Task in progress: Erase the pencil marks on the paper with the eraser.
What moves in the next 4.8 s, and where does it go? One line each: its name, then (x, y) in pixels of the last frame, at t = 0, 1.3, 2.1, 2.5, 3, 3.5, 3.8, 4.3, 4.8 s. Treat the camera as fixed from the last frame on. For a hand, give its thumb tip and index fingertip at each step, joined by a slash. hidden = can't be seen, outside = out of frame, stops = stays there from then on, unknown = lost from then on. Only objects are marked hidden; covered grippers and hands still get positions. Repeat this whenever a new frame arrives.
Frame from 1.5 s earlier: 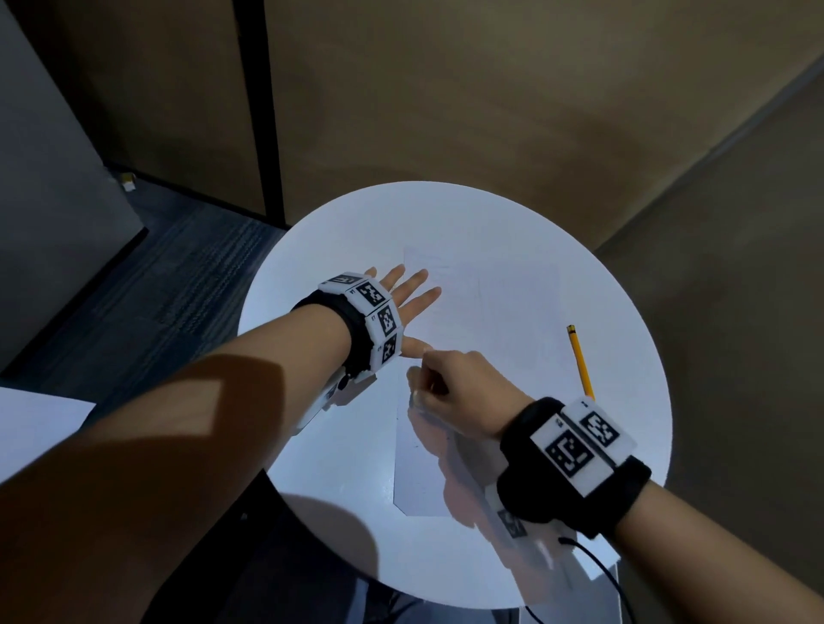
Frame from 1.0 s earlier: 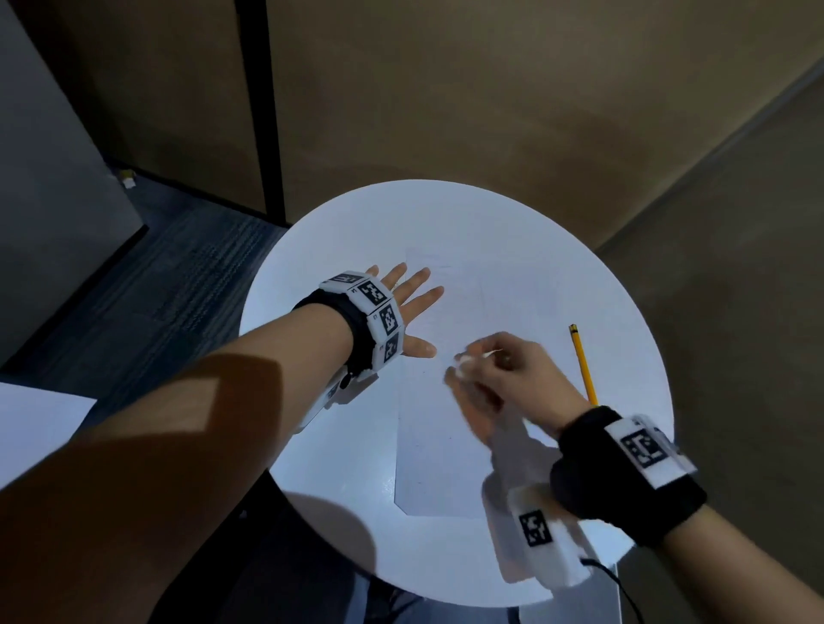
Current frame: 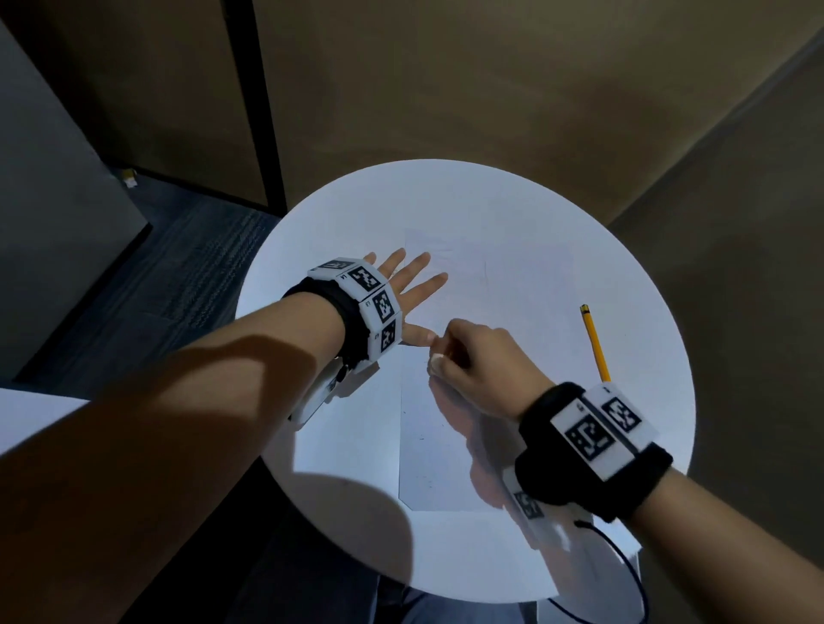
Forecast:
small white eraser: (435, 364) (437, 375) (482, 344) (493, 356) (456, 388) (437, 365) (463, 383) (483, 339) (476, 347)
right hand: (435, 349)/(443, 359) (433, 363)/(444, 369) (482, 335)/(487, 337) (490, 351)/(499, 359) (453, 372)/(472, 381) (433, 352)/(445, 358) (460, 375)/(470, 383) (482, 335)/(487, 336) (473, 339)/(482, 350)

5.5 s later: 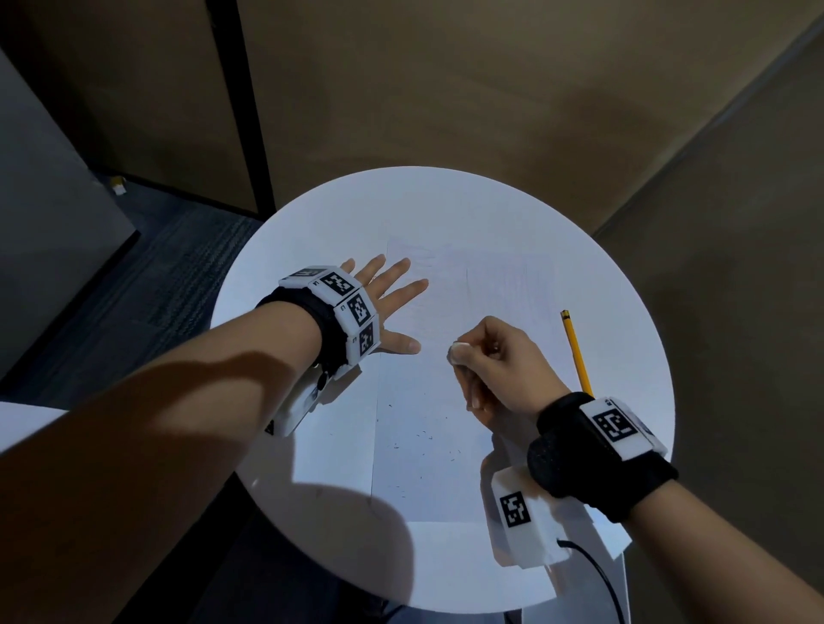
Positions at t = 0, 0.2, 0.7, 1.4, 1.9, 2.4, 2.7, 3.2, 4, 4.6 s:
small white eraser: (457, 352) (449, 366) (458, 355) (454, 363) (457, 371) (455, 357) (456, 352) (462, 359) (451, 378) (444, 377)
right hand: (455, 346)/(463, 356) (452, 358)/(458, 366) (454, 345)/(463, 357) (447, 352)/(469, 358) (454, 363)/(463, 369) (453, 344)/(457, 354) (451, 341)/(456, 352) (460, 349)/(461, 360) (448, 365)/(451, 376) (440, 370)/(443, 380)

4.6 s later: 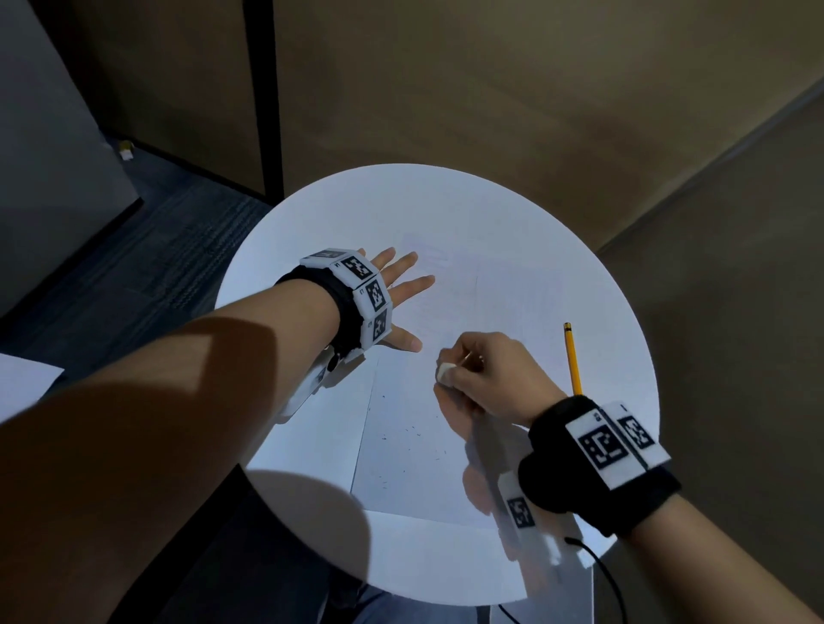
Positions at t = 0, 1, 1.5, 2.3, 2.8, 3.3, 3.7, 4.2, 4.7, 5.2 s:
small white eraser: (444, 373) (443, 377) (442, 351) (497, 328) (447, 375) (445, 357) (452, 367) (454, 372) (436, 349) (430, 369)
right hand: (441, 366)/(444, 375) (438, 368)/(443, 376) (439, 341)/(438, 350) (501, 324)/(492, 326) (444, 363)/(450, 373) (447, 344)/(441, 354) (452, 354)/(450, 365) (455, 358)/(457, 371) (438, 337)/(436, 345) (432, 350)/(436, 364)

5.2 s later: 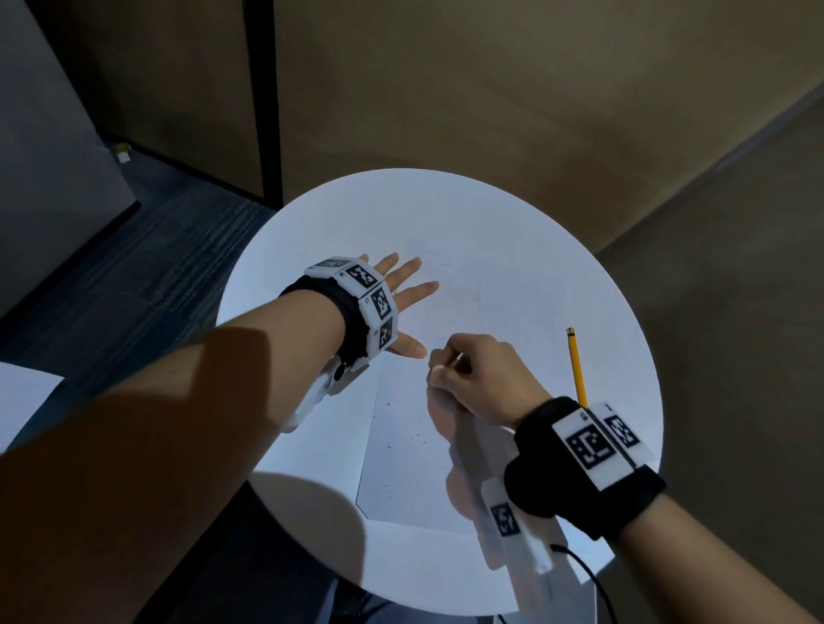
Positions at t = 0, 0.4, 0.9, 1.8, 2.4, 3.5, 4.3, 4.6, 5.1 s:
small white eraser: (435, 376) (434, 354) (429, 369) (442, 351) (428, 379) (431, 359) (404, 377) (411, 370) (424, 363)
left hand: (424, 351)/(434, 280) (425, 349)/(435, 280) (424, 350)/(435, 280) (424, 348)/(435, 279) (424, 347)/(433, 280) (424, 346)/(433, 279) (419, 346)/(431, 281) (419, 346)/(432, 279) (421, 320)/(432, 278)
right hand: (437, 357)/(441, 371) (432, 343)/(434, 352) (433, 357)/(431, 367) (440, 341)/(440, 351) (433, 359)/(434, 369) (431, 348)/(433, 356) (411, 356)/(419, 364) (415, 352)/(422, 360) (424, 355)/(430, 359)

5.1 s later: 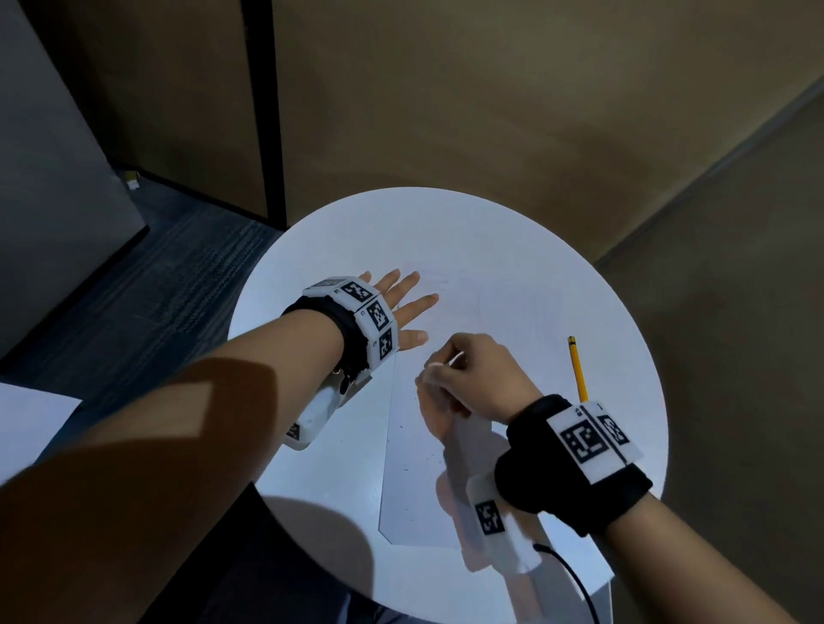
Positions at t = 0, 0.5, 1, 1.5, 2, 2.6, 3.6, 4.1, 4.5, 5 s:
small white eraser: (427, 376) (432, 364) (416, 366) (413, 390) (411, 358) (412, 392) (465, 357) (431, 363) (413, 370) (410, 356)
left hand: (423, 334)/(434, 292) (417, 321)/(424, 283) (417, 324)/(424, 285) (417, 324)/(426, 287) (418, 326)/(426, 285) (417, 326)/(426, 287) (398, 392)/(413, 323) (402, 400)/(399, 340) (401, 398)/(407, 328) (397, 397)/(410, 338)
right hand: (427, 367)/(433, 372) (429, 358)/(432, 362) (414, 353)/(420, 360) (414, 374)/(426, 383) (407, 347)/(416, 356) (410, 373)/(421, 384) (468, 346)/(471, 352) (427, 358)/(436, 355) (412, 362)/(415, 360) (409, 352)/(416, 351)

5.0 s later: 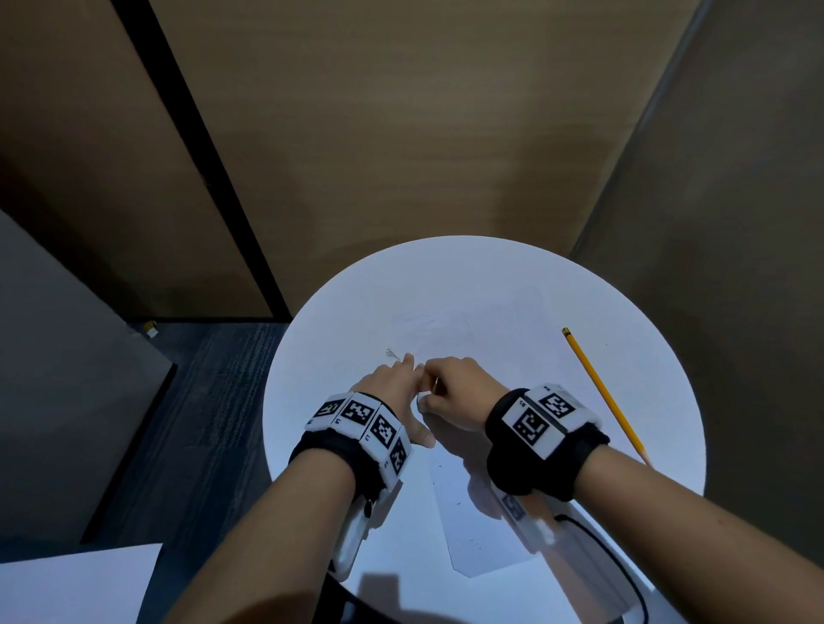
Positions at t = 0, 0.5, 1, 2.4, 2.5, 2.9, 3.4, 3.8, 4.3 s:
small white eraser: (422, 403) (426, 414) (424, 404) (440, 412) (440, 415) (430, 407) (427, 399) (432, 406) (450, 420)
left hand: (425, 443)/(421, 385) (428, 441)/(423, 367) (428, 441)/(422, 366) (427, 439)/(421, 343) stops
right hand: (421, 399)/(426, 396) (422, 408)/(422, 406) (423, 398)/(424, 396) (436, 405)/(445, 408) (435, 405)/(443, 405) (425, 405)/(432, 404) (425, 390)/(422, 391) (431, 398)/(426, 398) (448, 416)/(455, 412)

